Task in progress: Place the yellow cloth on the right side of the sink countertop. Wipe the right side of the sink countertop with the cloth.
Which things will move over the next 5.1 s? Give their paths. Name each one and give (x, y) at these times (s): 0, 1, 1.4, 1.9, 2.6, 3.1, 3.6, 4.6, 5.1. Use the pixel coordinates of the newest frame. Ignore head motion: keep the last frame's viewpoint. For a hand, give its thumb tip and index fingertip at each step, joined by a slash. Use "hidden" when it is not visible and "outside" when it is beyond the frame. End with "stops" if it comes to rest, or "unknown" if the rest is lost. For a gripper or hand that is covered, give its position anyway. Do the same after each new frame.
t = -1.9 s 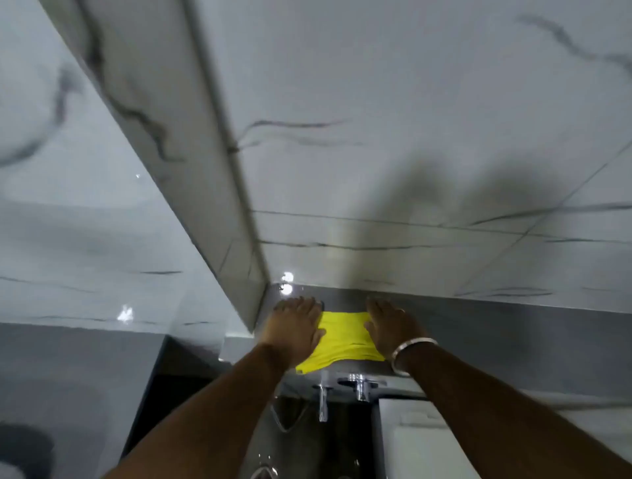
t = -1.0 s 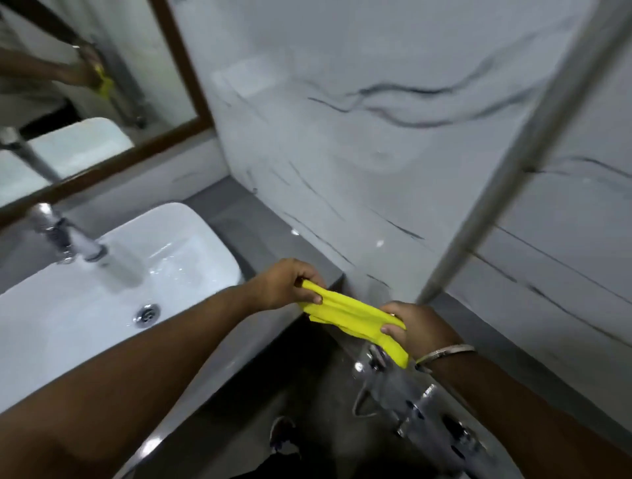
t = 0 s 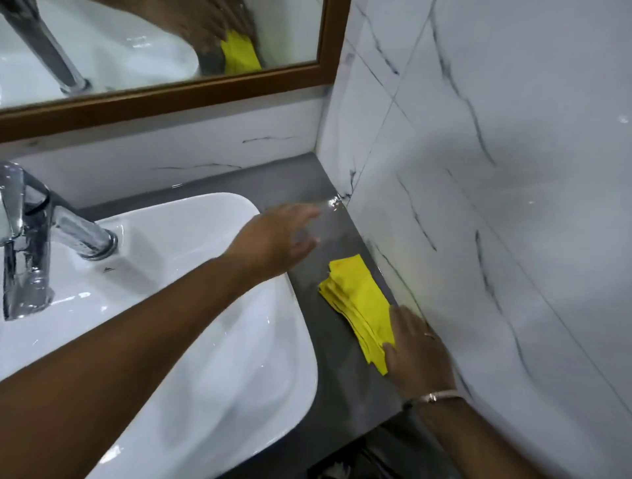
yellow cloth: (361, 306) (338, 320) (319, 266) (333, 306) (344, 343) (358, 364) (367, 374) outside outside
left hand: (314, 246)/(309, 211) (298, 276)/(284, 218) (299, 277)/(284, 218) (297, 279)/(286, 220) (299, 277)/(285, 220) (298, 279)/(285, 230) (282, 321)/(264, 268) outside outside
right hand: (382, 348)/(391, 314) (333, 342)/(302, 315) (319, 302)/(305, 271) (328, 331)/(319, 288) (345, 349)/(323, 316) (361, 389)/(334, 356) (373, 386)/(353, 351) outside outside

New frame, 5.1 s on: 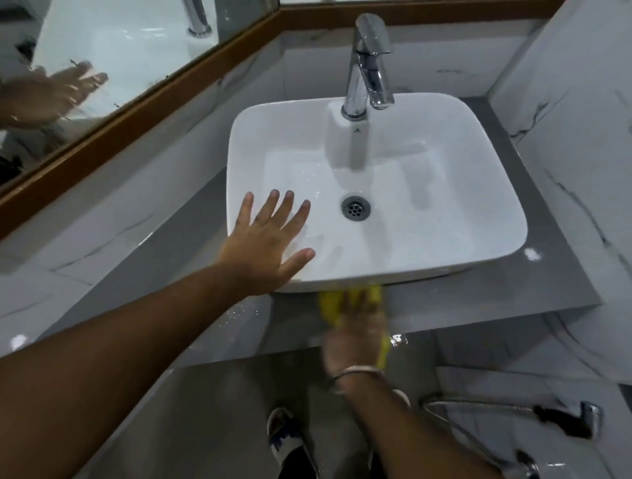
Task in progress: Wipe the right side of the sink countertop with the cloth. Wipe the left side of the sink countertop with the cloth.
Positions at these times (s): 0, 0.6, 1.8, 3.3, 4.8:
yellow cloth: (354, 316) (471, 296) (353, 327) (223, 268) (266, 319)
left hand: (312, 247)/(306, 200) (309, 248)/(304, 202) (338, 363)/(331, 320) (220, 260)/(200, 244) (288, 316)/(261, 305)
right hand: (338, 325)/(340, 297) (469, 305)/(476, 288) (371, 245)/(373, 214) (290, 237)/(290, 231) (293, 236)/(291, 233)

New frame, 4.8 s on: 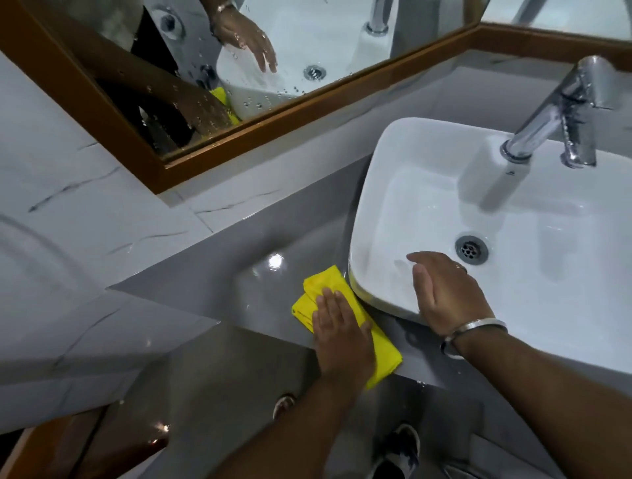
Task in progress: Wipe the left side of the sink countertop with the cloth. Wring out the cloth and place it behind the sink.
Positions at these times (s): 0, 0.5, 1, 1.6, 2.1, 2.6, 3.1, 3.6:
yellow cloth: (346, 324) (345, 325) (353, 329) (537, 258) (506, 283) (534, 280) (549, 264) (506, 249)
left hand: (369, 331)/(344, 308) (310, 337)/(335, 301) (318, 337)/(323, 286) (500, 246)/(494, 240) (547, 288)/(543, 285) (555, 290)/(530, 274) (558, 248)/(527, 239) (486, 230)/(487, 221)
right hand: (419, 266)/(409, 258) (337, 389)/(375, 341) (346, 350)/(334, 338) (560, 292)/(550, 304) (532, 245)/(517, 249) (565, 304)/(541, 267) (590, 241)/(559, 240) (599, 257)/(576, 256)

